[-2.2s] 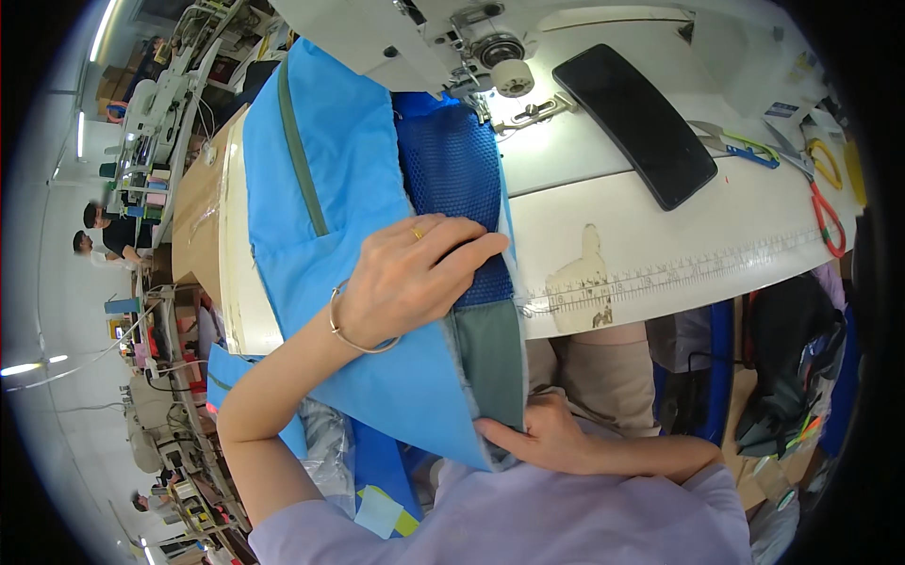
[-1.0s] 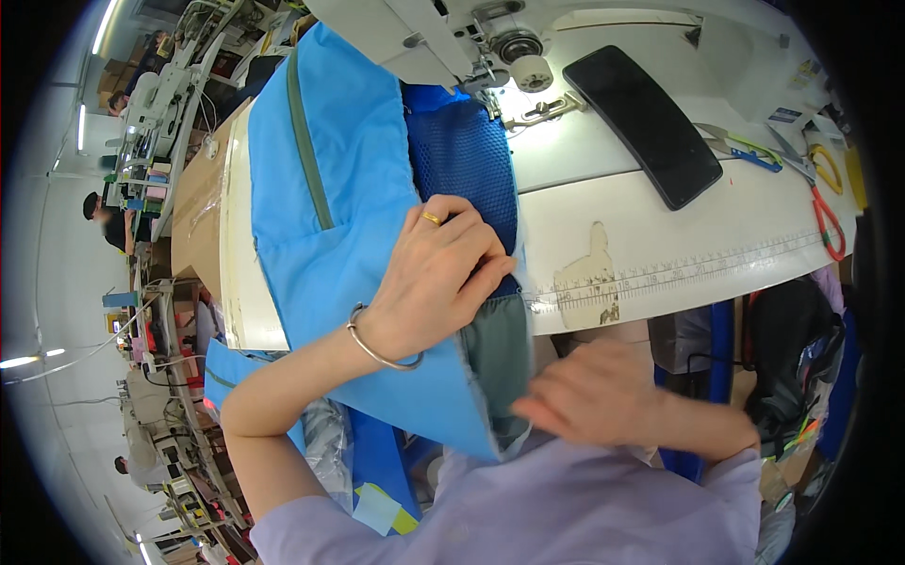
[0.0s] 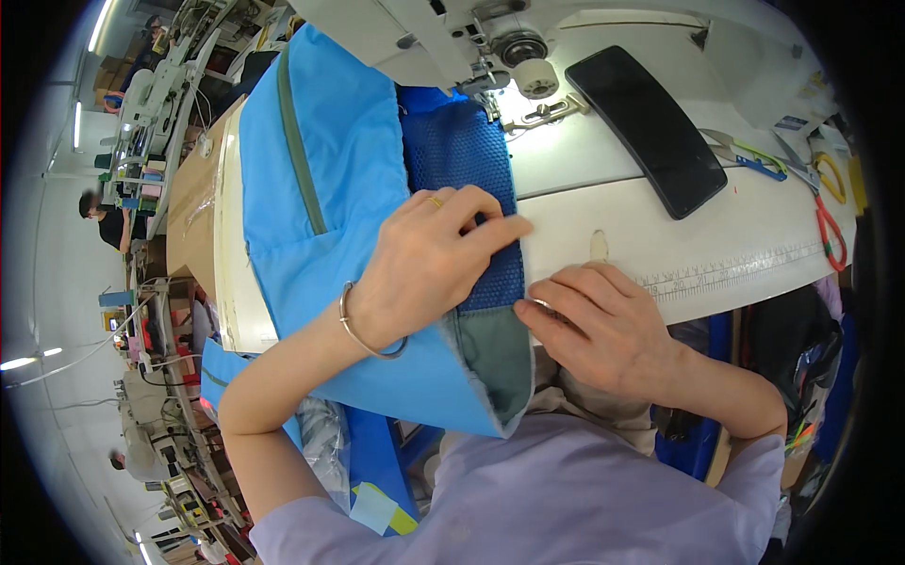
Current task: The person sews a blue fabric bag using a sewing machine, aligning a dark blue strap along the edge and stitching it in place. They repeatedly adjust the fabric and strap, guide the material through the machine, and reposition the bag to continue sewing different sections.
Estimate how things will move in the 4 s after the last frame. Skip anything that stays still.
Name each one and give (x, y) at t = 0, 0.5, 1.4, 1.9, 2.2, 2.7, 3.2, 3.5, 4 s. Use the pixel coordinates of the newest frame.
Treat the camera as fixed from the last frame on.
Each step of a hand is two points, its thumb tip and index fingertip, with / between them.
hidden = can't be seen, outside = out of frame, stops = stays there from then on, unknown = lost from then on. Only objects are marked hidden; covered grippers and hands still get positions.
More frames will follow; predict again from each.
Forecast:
light blue fabric bag with green zippers and mesh pockets: (379, 223) (375, 214) (372, 216) (371, 212) (369, 210) (373, 213) (374, 215) (378, 210) (387, 191)
left hand: (486, 247)/(502, 233) (469, 247)/(489, 230) (483, 261)/(469, 266) (474, 253)/(460, 255) (477, 255)/(462, 256) (476, 260)/(480, 248) (474, 261)/(507, 229) (487, 251)/(517, 218) (476, 153)/(491, 138)
right hand: (552, 335)/(534, 303) (551, 309)/(534, 274) (540, 312)/(522, 285) (523, 268)/(521, 251) (519, 279)/(527, 267) (536, 308)/(522, 281) (555, 312)/(535, 282) (566, 293)/(544, 269) (544, 211)/(527, 187)

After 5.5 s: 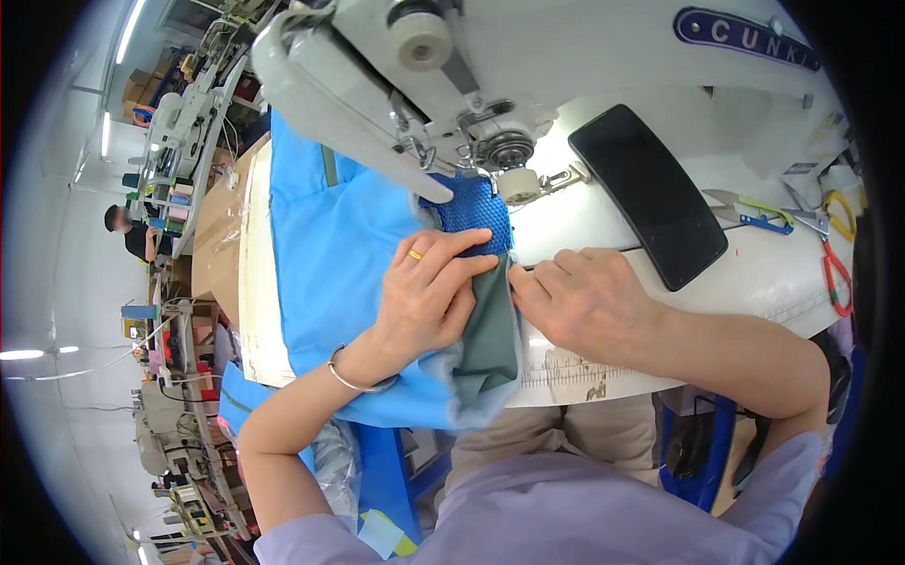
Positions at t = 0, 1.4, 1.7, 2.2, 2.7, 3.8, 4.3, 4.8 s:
light blue fabric bag with green zippers and mesh pockets: (375, 268) (379, 213) (379, 210) (378, 201) (375, 186) (377, 298) (394, 345) (403, 323)
left hand: (457, 277)/(489, 258) (479, 224)/(501, 198) (475, 212)/(498, 192) (471, 206)/(497, 190) (332, 174)/(326, 175) (359, 445)/(377, 438) (490, 242)/(501, 248) (480, 327)/(502, 338)
right hand: (539, 301)/(534, 285) (544, 266)/(520, 235) (542, 260)/(519, 230) (545, 255)/(520, 222) (553, 252)/(517, 233) (467, 467)/(457, 452) (446, 524)/(446, 501) (473, 527)/(464, 517)

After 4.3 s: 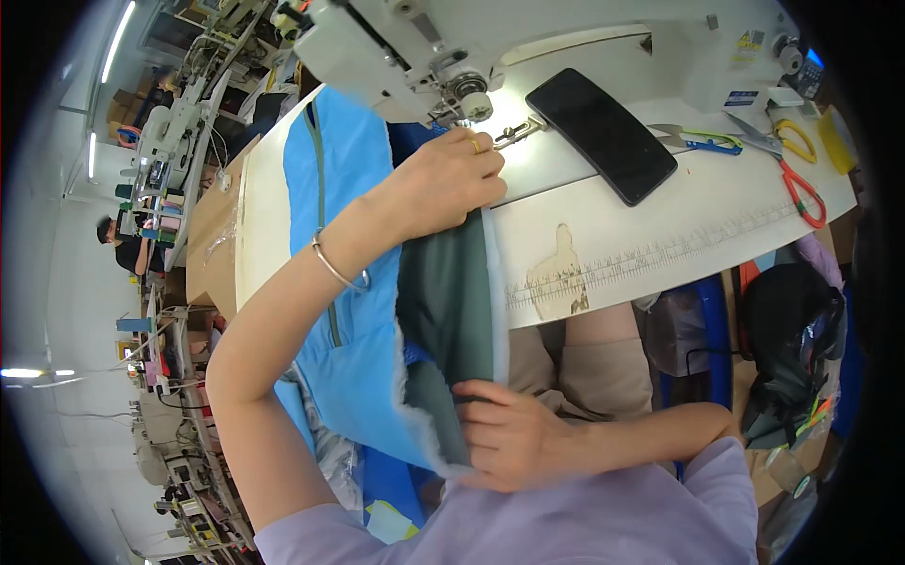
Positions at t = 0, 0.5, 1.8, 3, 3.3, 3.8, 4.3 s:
light blue fabric bag with green zippers and mesh pockets: (389, 282) (396, 264) (385, 258) (390, 283) (396, 279) (396, 270) (403, 256)
left hand: (470, 193)/(480, 195) (468, 269)/(489, 273) (447, 206)/(475, 187) (474, 212)/(487, 212) (462, 212)/(475, 218) (493, 347)/(519, 339) (468, 280)/(496, 239)
right hand: (453, 473)/(451, 445) (481, 477)/(471, 465) (491, 446)/(481, 422) (478, 475)/(469, 461) (480, 473)/(467, 458) (501, 452)/(499, 443) (509, 463)/(534, 445)

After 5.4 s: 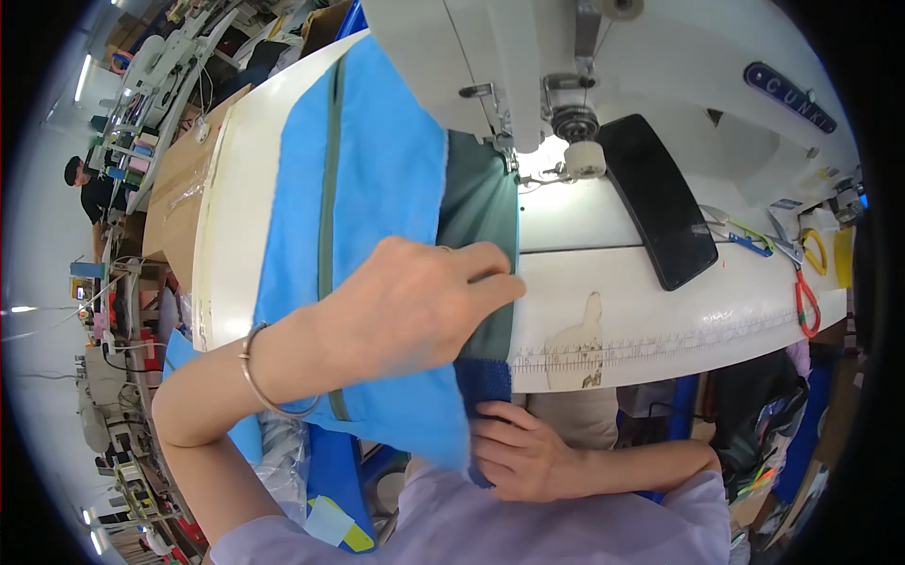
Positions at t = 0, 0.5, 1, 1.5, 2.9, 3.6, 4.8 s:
light blue fabric bag with green zippers and mesh pockets: (393, 240) (398, 259) (391, 264) (395, 241) (358, 212) (291, 264) (387, 299)
left hand: (458, 290)/(502, 282) (482, 335)/(492, 329) (456, 367)/(497, 338) (468, 347)/(500, 321) (267, 124)/(282, 131) (154, 387)/(152, 369) (399, 244)/(429, 204)
right hand: (474, 470)/(465, 450) (482, 471)/(476, 448) (481, 451)/(474, 439) (504, 446)/(487, 426) (468, 352)/(484, 288) (460, 391)/(437, 358) (473, 420)/(456, 396)

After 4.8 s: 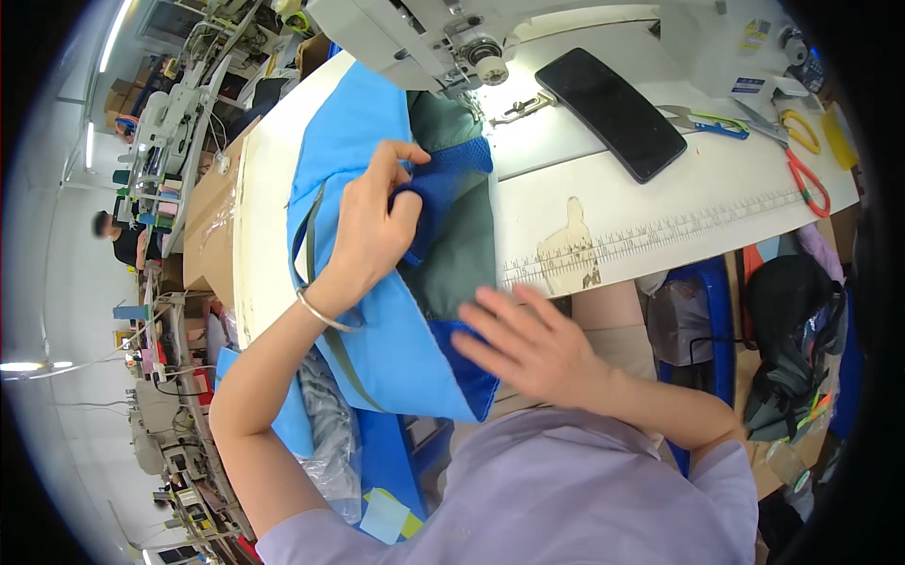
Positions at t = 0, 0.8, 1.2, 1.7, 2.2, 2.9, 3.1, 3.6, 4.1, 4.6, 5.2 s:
light blue fabric bag with green zippers and mesh pockets: (396, 247) (391, 254) (391, 252) (400, 254) (404, 241) (399, 233) (400, 231) (398, 221) (398, 218) (394, 202) (400, 207)
left hand: (399, 199)/(417, 164) (428, 252)/(429, 214) (449, 337)/(457, 321) (476, 165)/(493, 162) (479, 277)/(503, 269) (483, 223)/(487, 172) (494, 225)/(493, 166) (495, 200)/(492, 147) (492, 189)/(480, 152) (468, 148)/(452, 114) (421, 200)/(434, 179)
right hand: (497, 359)/(475, 334) (503, 346)/(480, 326) (500, 342)/(486, 318) (514, 357)/(497, 326) (523, 364)/(511, 332) (531, 351)/(513, 327) (540, 351)/(519, 329) (543, 321)/(521, 302) (549, 310)/(519, 287) (528, 232)/(505, 214) (536, 318)/(521, 282)

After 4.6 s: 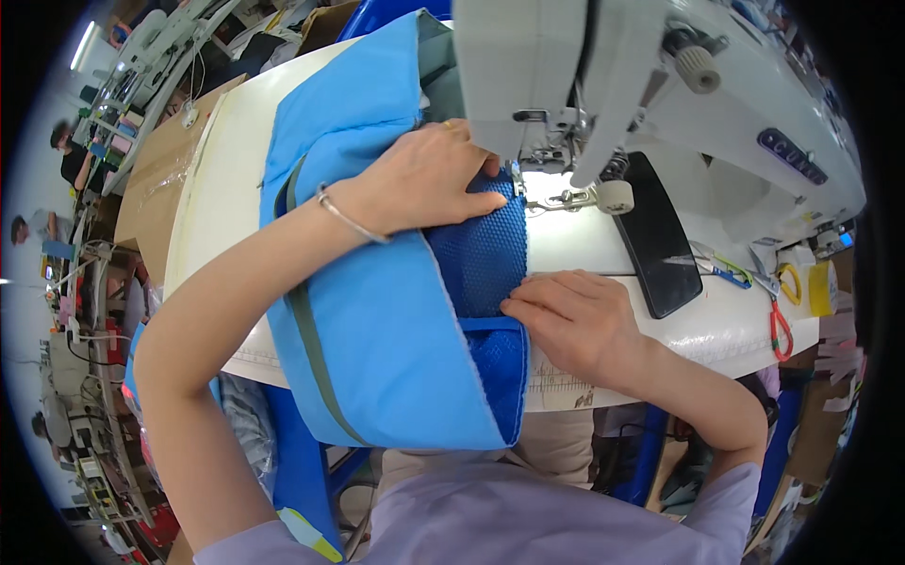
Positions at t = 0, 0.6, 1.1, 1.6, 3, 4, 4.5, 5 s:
light blue fabric bag with green zippers and mesh pockets: (389, 247) (406, 270) (407, 263) (393, 244) (388, 255) (392, 266) (391, 259) (391, 257)
left hand: (489, 210)/(484, 164) (435, 270)/(459, 252) (433, 268)/(456, 247) (468, 312)/(517, 264) (478, 347)/(513, 298) (442, 272)/(422, 274) (492, 313)/(509, 242) (474, 251)/(489, 236)
right hand: (530, 327)/(515, 306) (515, 414)/(510, 377) (518, 417)/(510, 382) (526, 401)/(516, 375) (522, 433)/(511, 408) (535, 290)/(522, 262) (541, 297)/(530, 276) (538, 300)/(526, 277)

